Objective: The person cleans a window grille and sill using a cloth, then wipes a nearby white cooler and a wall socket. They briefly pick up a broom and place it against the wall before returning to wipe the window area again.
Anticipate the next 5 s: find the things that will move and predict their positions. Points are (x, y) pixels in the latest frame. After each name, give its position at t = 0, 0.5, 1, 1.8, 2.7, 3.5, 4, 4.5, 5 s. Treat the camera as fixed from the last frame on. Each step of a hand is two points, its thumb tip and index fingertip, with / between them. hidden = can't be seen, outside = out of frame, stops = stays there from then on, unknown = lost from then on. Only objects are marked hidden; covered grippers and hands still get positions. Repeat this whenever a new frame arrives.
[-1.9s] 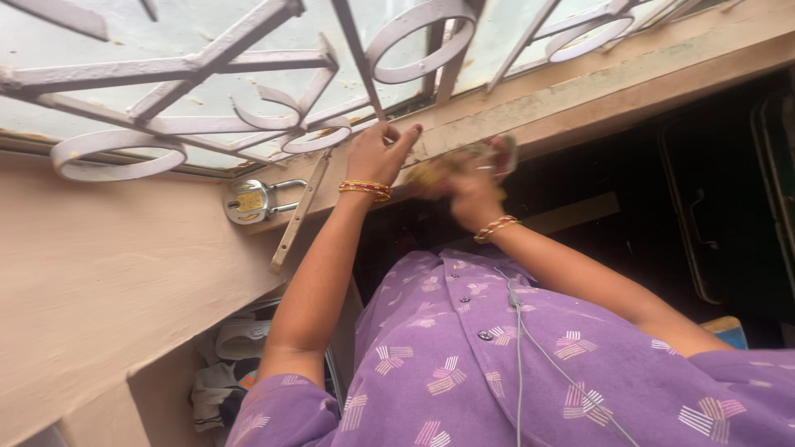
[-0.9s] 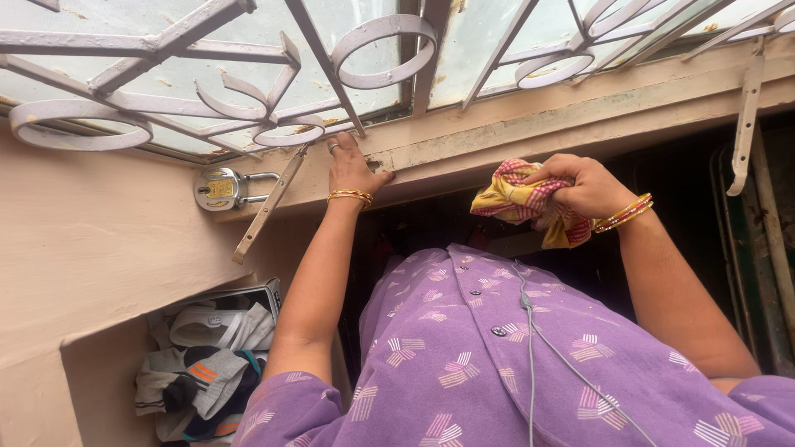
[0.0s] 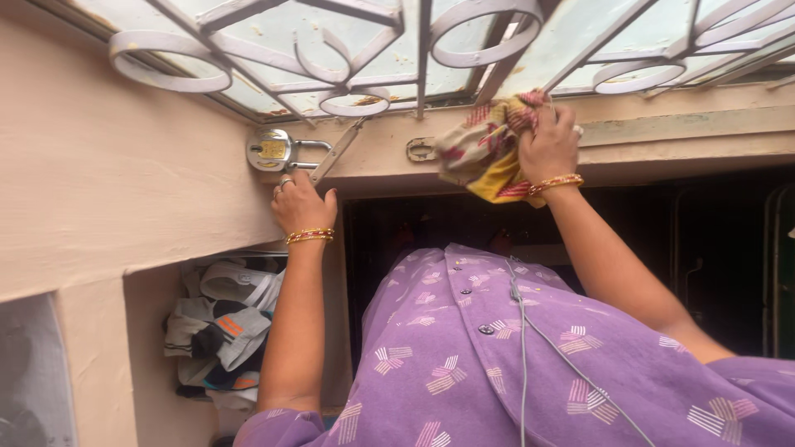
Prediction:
yellow and red patterned cloth: (487, 151) (402, 166) (525, 200) (379, 165) (294, 175) (379, 206) (379, 192) (323, 135) (336, 123)
silver padlock with yellow label: (280, 150) (280, 150) (280, 150) (279, 155) (244, 288) (267, 262) (262, 169) (283, 155) (289, 151)
beige metal window stay with holes: (325, 161) (337, 167) (431, 171) (452, 140) stops
left hand: (332, 193)/(302, 180) (335, 208)/(316, 201) (461, 202)/(456, 191) (340, 166)/(323, 168) (257, 280)/(254, 302) (273, 254)/(267, 277) (265, 174)/(255, 180) (327, 179)/(314, 180) (334, 184)/(313, 171)
right hand: (530, 129)/(540, 113) (425, 149)/(425, 123) (551, 192)/(535, 170) (390, 188)/(388, 156) (277, 171)/(266, 152) (349, 167)/(362, 157) (361, 168)/(371, 138) (336, 155)/(311, 120) (349, 140)/(333, 105)

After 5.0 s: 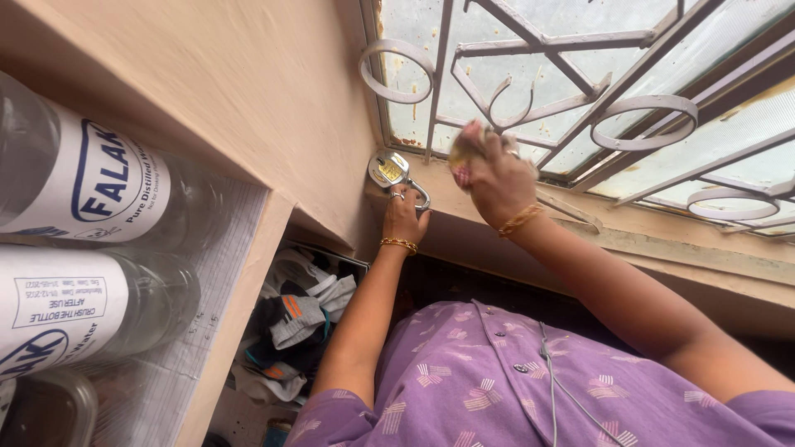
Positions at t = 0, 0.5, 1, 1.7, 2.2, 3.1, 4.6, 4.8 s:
yellow and red patterned cloth: (475, 155) (482, 135) (521, 261) (584, 295) (647, 319) (652, 317) (463, 303) (465, 316)
left hand: (429, 211)/(417, 194) (430, 215)/(419, 200) (482, 232)/(465, 195) (575, 273)/(570, 262) (649, 310)/(641, 293) (632, 303)/(628, 294) (409, 402)/(395, 402) (451, 425)/(436, 431)
right hand: (478, 173)/(478, 141) (476, 146)/(498, 100) (516, 235)/(503, 223) (612, 272)/(597, 256) (692, 311)/(674, 294) (694, 316)/(690, 303) (476, 287)/(487, 280) (451, 295)/(461, 290)

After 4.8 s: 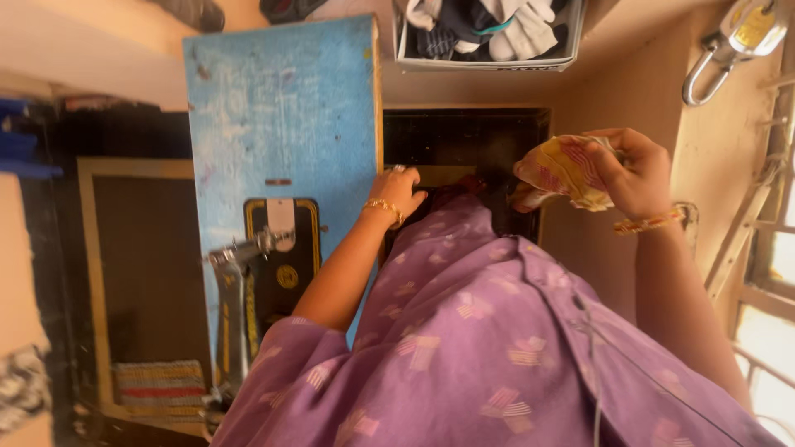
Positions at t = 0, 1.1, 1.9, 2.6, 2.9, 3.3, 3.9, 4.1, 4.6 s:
yellow and red patterned cloth: (563, 171) (408, 167) (418, 181) (452, 132) (460, 126) (501, 183) (608, 175) (688, 121) (663, 138)
left hand: (425, 194)/(415, 182) (383, 214)/(362, 172) (388, 225)/(375, 183) (388, 223)/(375, 182) (403, 223)/(374, 184) (491, 191)/(494, 168) (622, 147)/(595, 135) (621, 94)/(607, 90) (685, 86)/(665, 103)
right hand: (591, 147)/(597, 159) (373, 126)/(392, 131) (384, 139)/(403, 144) (451, 55)/(455, 83) (442, 92)/(454, 97) (536, 167)/(539, 136) (622, 176)/(656, 142) (770, 76)/outside (703, 145)/(705, 125)

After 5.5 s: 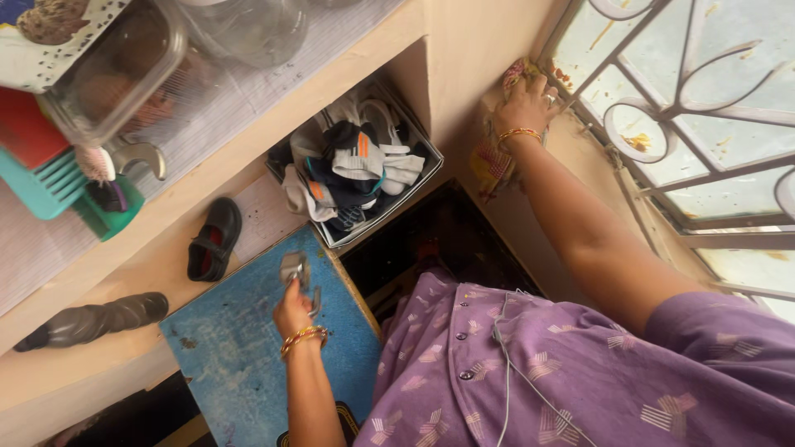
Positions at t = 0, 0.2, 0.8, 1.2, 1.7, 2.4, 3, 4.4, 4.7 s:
yellow and red patterned cloth: (503, 130) (470, 179) (584, 36) (570, 41) (569, 48) (585, 56) (596, 44) (634, 263) (605, 259)
silver padlock with yellow label: (298, 276) (279, 291) (276, 287) (271, 287) (268, 303) (268, 303) hidden hidden hidden
left hand: (293, 279)/(303, 296) (269, 299)/(279, 308) (290, 307)/(285, 313) (293, 293)/(279, 306) (334, 248)/(304, 253) (433, 190)/(414, 166) (515, 148)/(520, 117) (626, 236)/(636, 224) (588, 222)/(603, 214)
right hand: (499, 102)/(519, 81) (475, 175)/(463, 162) outside outside outside outside outside unknown

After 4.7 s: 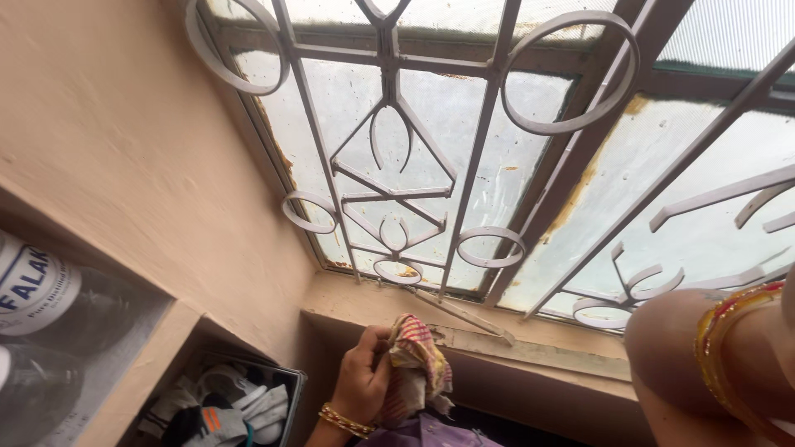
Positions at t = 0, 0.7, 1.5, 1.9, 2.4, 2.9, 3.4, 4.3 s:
yellow and red patterned cloth: (416, 363) (388, 363) (413, 320) (397, 196) (383, 171) (355, 191) (394, 241) (403, 240)
left hand: (388, 348)/(392, 335) (364, 350)/(367, 336) (362, 258)/(363, 258) (303, 179)/(298, 183) (270, 200)/(274, 207) (291, 212)/(296, 219) (293, 235)/(295, 239) (426, 312)/(441, 267)

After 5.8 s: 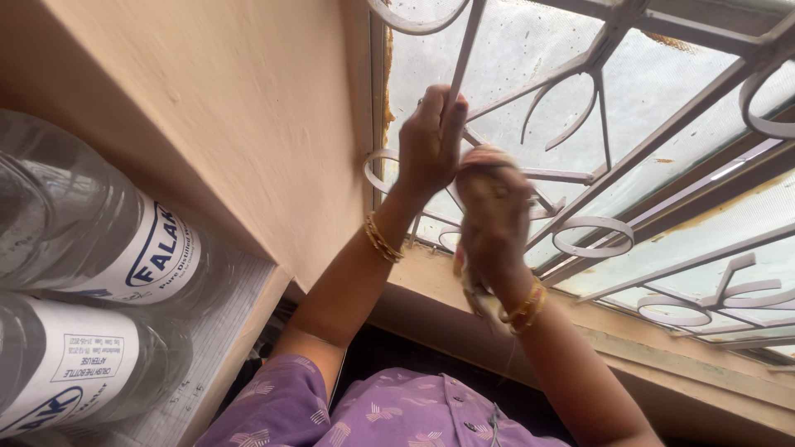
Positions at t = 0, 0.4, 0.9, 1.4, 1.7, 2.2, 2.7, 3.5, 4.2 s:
yellow and red patterned cloth: (484, 217) (460, 221) (491, 241) (542, 279) (466, 257) (447, 299) (465, 281) (526, 273) (540, 264)
left hand: (459, 99)/(459, 101) (449, 102)/(451, 109) (447, 108)/(449, 108) (446, 113)/(448, 113) stops
right hand: (471, 192)/(459, 173) (470, 202)/(465, 167) (473, 224)/(457, 198) (590, 279)/(593, 273) (466, 242)/(481, 211) (482, 287)/(482, 275) (498, 253)/(493, 236) (556, 248)/(568, 220) (584, 226)/(608, 214)

